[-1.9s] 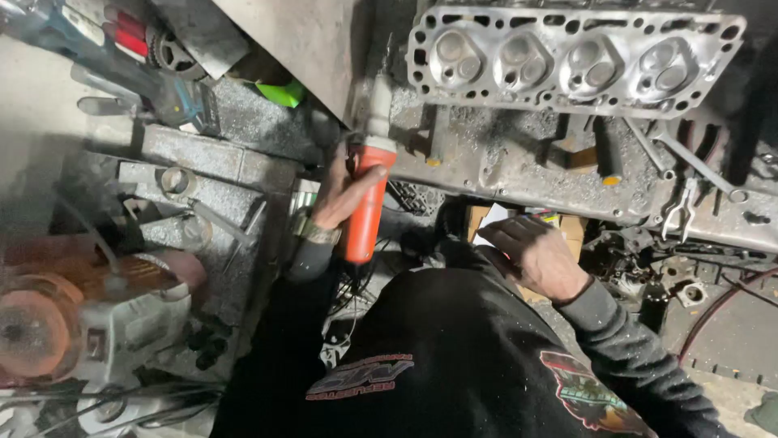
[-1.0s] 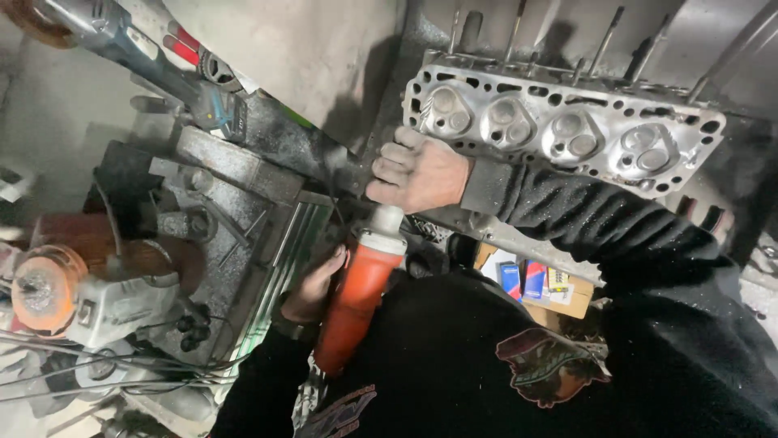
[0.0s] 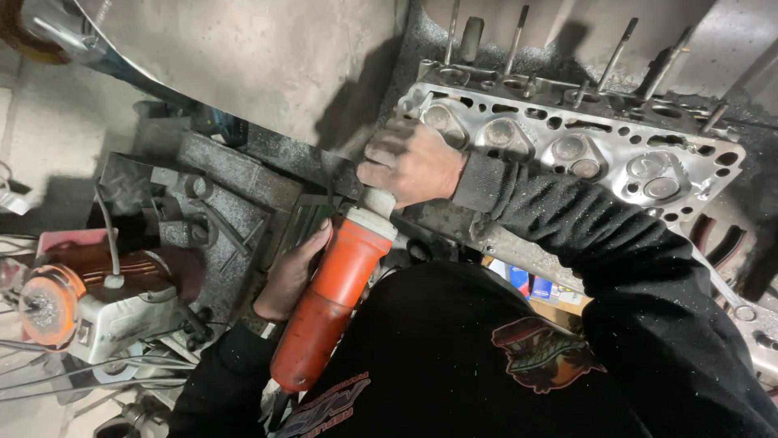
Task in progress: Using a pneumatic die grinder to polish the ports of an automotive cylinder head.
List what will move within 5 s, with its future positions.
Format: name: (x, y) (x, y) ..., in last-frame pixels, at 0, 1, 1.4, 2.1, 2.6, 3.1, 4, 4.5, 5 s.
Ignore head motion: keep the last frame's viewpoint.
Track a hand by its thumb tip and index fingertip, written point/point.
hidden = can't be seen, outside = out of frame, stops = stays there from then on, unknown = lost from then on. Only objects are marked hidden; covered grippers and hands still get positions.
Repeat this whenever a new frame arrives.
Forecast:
left hand: (322, 223)/(360, 249) (327, 225)/(368, 246) (330, 223)/(375, 249) (331, 226)/(376, 247) (332, 226)/(374, 247) (332, 225)/(373, 252) (335, 226)/(374, 250) (335, 230)/(371, 249) (340, 233)/(373, 250)
right hand: (390, 196)/(365, 169) (393, 200)/(368, 170) (398, 194)/(371, 171) (397, 193)/(373, 173) (400, 190)/(375, 173) (402, 190)/(375, 172) (405, 195)/(382, 175) (407, 190)/(387, 176) (411, 196)/(391, 177)

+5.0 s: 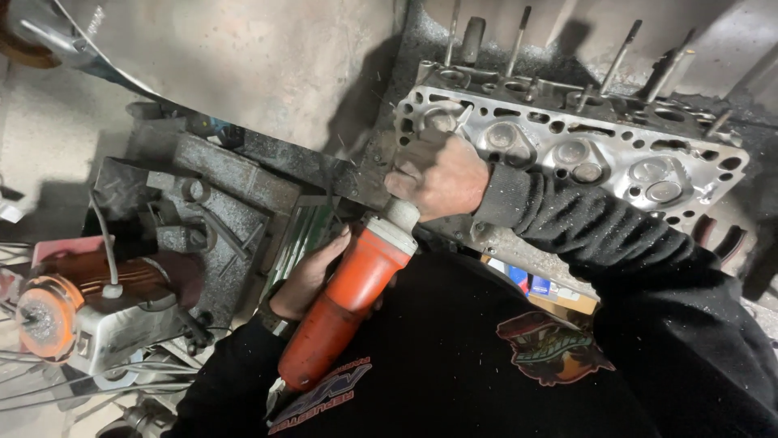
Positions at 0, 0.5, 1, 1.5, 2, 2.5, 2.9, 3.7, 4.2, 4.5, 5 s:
orange die grinder: (359, 276) (362, 274) (360, 271) (372, 269) (407, 278) (418, 270) (414, 267) (419, 270) (426, 271) (422, 266) (422, 266)
left hand: (344, 234)/(378, 251) (346, 228)/(386, 253) (339, 231)/(383, 249) (349, 227)/(391, 250) (399, 229)/(425, 235) (407, 218)/(436, 256) (405, 214)/(434, 255) (413, 215)/(446, 243) (424, 213)/(449, 260) (418, 211)/(446, 259) (416, 208)/(444, 263)
right hand: (416, 197)/(397, 178) (411, 193)/(391, 179) (402, 200)/(390, 179) (412, 201)/(401, 176) (470, 190)/(482, 198) (483, 181)/(472, 177) (478, 174)/(475, 173) (495, 178)/(486, 176) (503, 181)/(495, 177) (500, 179)/(488, 173) (489, 172)/(484, 171)

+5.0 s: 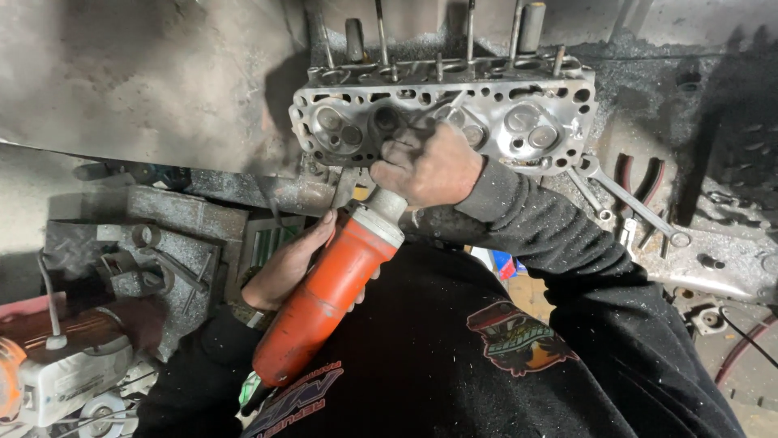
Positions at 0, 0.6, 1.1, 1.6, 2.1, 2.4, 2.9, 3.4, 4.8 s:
orange die grinder: (342, 268) (340, 264) (340, 270) (336, 276) (338, 272) (334, 273) (336, 276) (342, 271) (433, 269)
left hand: (327, 215)/(367, 262) (324, 210)/(366, 263) (324, 216)/(368, 265) (316, 221)/(362, 263) (321, 221)/(362, 269) (313, 222)/(360, 256) (319, 225)/(361, 265) (328, 221)/(369, 257) (404, 229)/(456, 243)
right hand: (385, 169)/(379, 168) (395, 176)/(378, 164) (390, 176)/(371, 170) (383, 185)/(375, 178) (386, 187)/(369, 173) (375, 178)/(357, 174) (383, 178)/(368, 180) (385, 177)/(389, 174) (466, 177)/(466, 164)

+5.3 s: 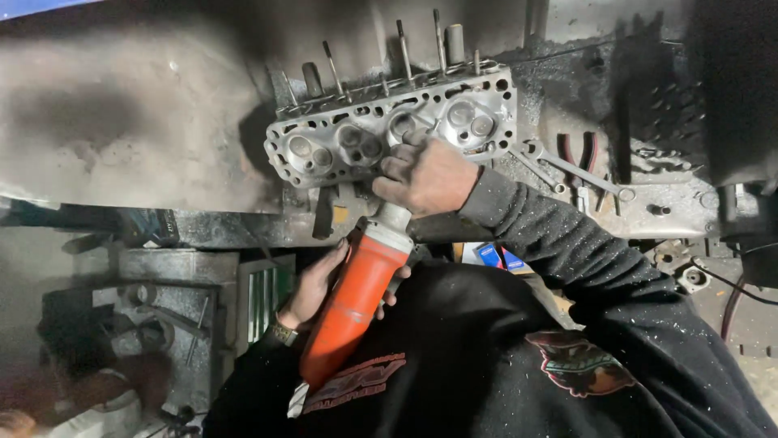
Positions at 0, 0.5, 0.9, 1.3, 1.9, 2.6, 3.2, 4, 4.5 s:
left hand: (342, 242)/(395, 257) (335, 246)/(381, 267) (335, 241)/(382, 255) (334, 241)/(381, 262) (331, 244)/(380, 264) (332, 241)/(384, 264) (334, 252)/(387, 268) (330, 243)/(385, 255) (332, 241)/(387, 259)
right hand: (407, 213)/(388, 184) (397, 208)/(379, 189) (390, 214)/(372, 190) (388, 215)/(371, 195) (387, 215)/(367, 194) (388, 218)/(373, 195) (376, 219)/(352, 206) (381, 199)/(357, 195) (379, 198)/(365, 192)

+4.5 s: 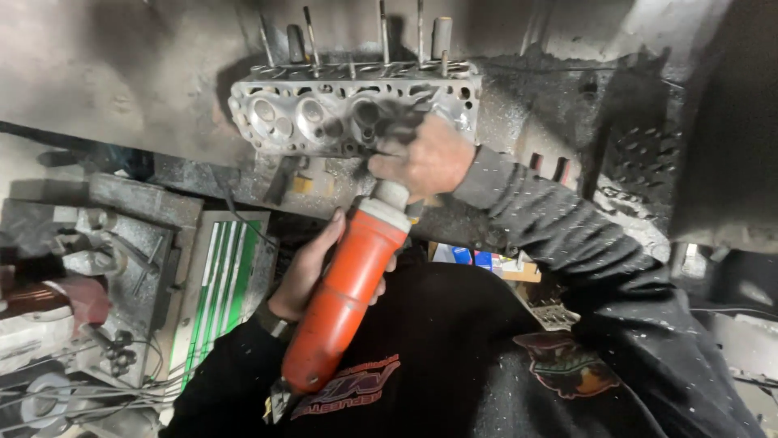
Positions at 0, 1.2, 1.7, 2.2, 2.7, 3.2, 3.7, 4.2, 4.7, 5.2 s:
orange die grinder: (356, 259) (346, 256) (346, 256) (343, 259) (341, 259) (340, 262) (349, 260) (353, 257) (355, 263) (344, 263)
right hand: (388, 174)/(376, 166) (398, 187)/(382, 160) (385, 195)/(384, 158) (392, 192)/(380, 159) (385, 192)/(376, 160) (385, 195)/(371, 165) (391, 193)/(373, 166) (392, 181)/(377, 162) (390, 183)/(385, 170) (381, 188)/(369, 167)

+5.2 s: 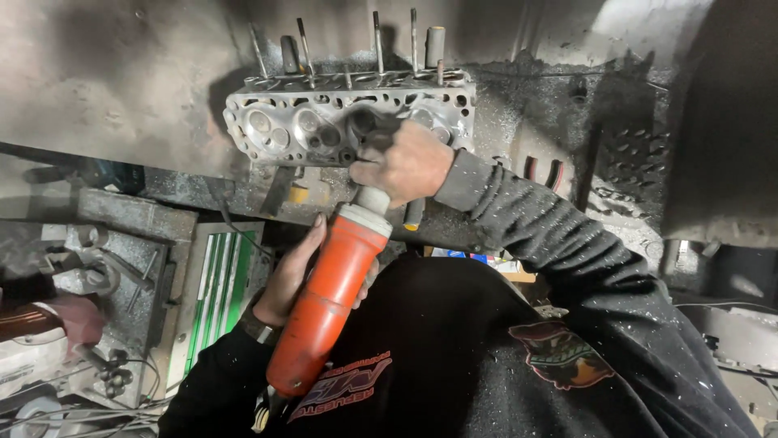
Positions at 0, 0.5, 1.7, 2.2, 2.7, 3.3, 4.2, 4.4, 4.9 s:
orange die grinder: (338, 269) (349, 266) (367, 282) (362, 283) (363, 282) (363, 274) (372, 276) (372, 280) (367, 277)
left hand: (317, 218)/(369, 246) (327, 217)/(379, 246) (338, 250)/(380, 260) (332, 249)/(378, 258) (331, 248)/(378, 256) (337, 239)/(382, 255) (351, 237)/(391, 256) (351, 240)/(386, 263) (339, 238)/(384, 261)
right hand: (373, 194)/(361, 172) (381, 173)/(369, 172) (383, 202)/(356, 198) (376, 210)/(348, 200) (388, 214)/(349, 201) (376, 194)/(371, 193) (401, 202)/(396, 192) (395, 196)/(393, 193) (390, 196)/(380, 189)

